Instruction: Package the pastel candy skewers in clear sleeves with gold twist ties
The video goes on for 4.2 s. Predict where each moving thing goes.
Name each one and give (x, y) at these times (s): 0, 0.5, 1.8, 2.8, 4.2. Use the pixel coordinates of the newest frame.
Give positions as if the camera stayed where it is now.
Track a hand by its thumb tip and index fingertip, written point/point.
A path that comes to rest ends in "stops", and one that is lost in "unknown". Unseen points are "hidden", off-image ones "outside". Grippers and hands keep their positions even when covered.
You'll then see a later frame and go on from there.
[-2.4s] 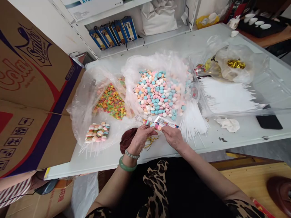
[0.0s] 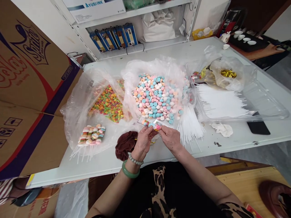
pastel candy skewer with blue and pink pieces: (151, 125) (147, 124) (146, 126) (143, 127) (143, 127)
clear printed candy sleeve: (148, 124) (144, 123) (144, 124) stops
left hand: (153, 126)/(153, 125) (150, 125)/(148, 124) (150, 130)/(150, 132) (154, 135)/(152, 140) (152, 130)/(151, 131)
right hand: (160, 129)/(161, 134) (160, 135)/(160, 138) (157, 134)/(156, 137) (155, 135)/(154, 139) (152, 137)/(152, 140)

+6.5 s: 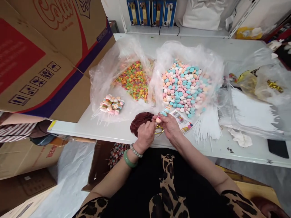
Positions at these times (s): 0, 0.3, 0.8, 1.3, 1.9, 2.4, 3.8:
pastel candy skewer with blue and pink pieces: (161, 116) (139, 109) (147, 111) (157, 113) (159, 115) (161, 115) (176, 127)
clear printed candy sleeve: (162, 115) (139, 108) (148, 110) (158, 112) (160, 114) (162, 114) (177, 126)
left hand: (155, 125)/(155, 127) (136, 119)/(136, 125) (145, 119)/(145, 123) (155, 119)/(152, 124) (156, 121)/(154, 126) (159, 121)/(156, 126) (171, 128)/(169, 134)
right hand: (159, 116)/(159, 115) (167, 125)/(165, 126) (172, 128)/(171, 130) (174, 128)/(173, 127) (174, 128)/(172, 126) (177, 126)/(174, 123) (166, 132)/(164, 125)

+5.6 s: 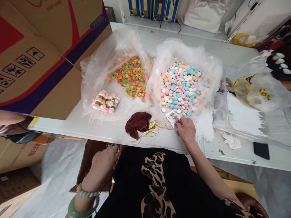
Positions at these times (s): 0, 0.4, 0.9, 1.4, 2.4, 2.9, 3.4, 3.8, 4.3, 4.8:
clear printed candy sleeve: (173, 119) (175, 121) (164, 123) (146, 126) (123, 118) (118, 116) (117, 115) (92, 125) (86, 127) (89, 129)
right hand: (177, 122)/(177, 121) (183, 120)/(182, 122) (169, 125)/(167, 123) (147, 126)/(152, 130) (127, 117)/(133, 123) (120, 117)/(126, 118) (119, 116)/(124, 121) (102, 114)/(101, 114) (100, 111)/(100, 110) (101, 107)/(103, 107)

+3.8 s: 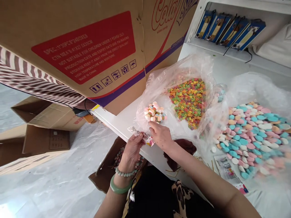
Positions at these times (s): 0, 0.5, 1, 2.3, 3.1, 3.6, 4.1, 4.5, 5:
clear printed candy sleeve: (141, 136) (136, 136) (139, 140) (151, 147) (156, 134) (208, 160) (208, 159) (207, 159) (202, 153)
pastel candy skewer with pink and orange pieces: hidden hidden (158, 114) (164, 125) (182, 147) (236, 153) (236, 157) (230, 152) (223, 146)
left hand: (144, 134)/(144, 134) (139, 134)/(138, 136) (141, 136)/(139, 136) (153, 143)/(152, 142) (153, 131)/(151, 131) (210, 159)/(202, 155) (225, 167)/(212, 168) (224, 168)/(213, 165) (216, 159)/(206, 162)
right hand: (153, 128)/(150, 127) (149, 123)/(147, 120) (152, 120)/(151, 118) (156, 137)/(156, 139) (193, 168)/(189, 169) (224, 173)/(220, 173) (226, 174)/(222, 175) (222, 174)/(222, 173) (220, 162)/(217, 168)

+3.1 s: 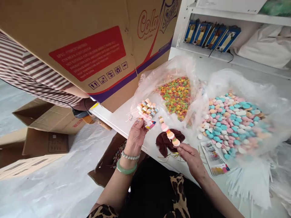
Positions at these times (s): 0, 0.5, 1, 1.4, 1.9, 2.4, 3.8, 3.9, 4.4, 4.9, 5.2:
clear printed candy sleeve: (146, 122) (186, 136) (187, 136) (186, 136) (183, 133) (175, 125) (178, 132) (176, 131) (175, 133) (176, 134) (178, 131)
pastel candy skewer with pink and orange pieces: (169, 132) (206, 128) (209, 132) (204, 129) (200, 126) (209, 137) (189, 142) (185, 143) (185, 143) (183, 145) (187, 142)
left hand: (144, 119)/(142, 120) (186, 134)/(182, 133) (199, 140)/(192, 145) (198, 141)/(193, 142) (193, 136)/(188, 141) (177, 124)/(178, 128) (180, 130)/(177, 131) (179, 129)/(177, 130) (179, 131)/(175, 132) (180, 131)/(177, 131) (182, 132)/(179, 133)
right hand: (177, 147)/(175, 149) (197, 144)/(196, 146) (200, 146)/(200, 149) (198, 147)/(200, 148) (197, 138)/(197, 145) (212, 152)/(212, 162) (196, 157)/(196, 165) (195, 157)/(192, 163) (199, 156)/(192, 153) (201, 156)/(193, 155) (195, 157)/(193, 164)

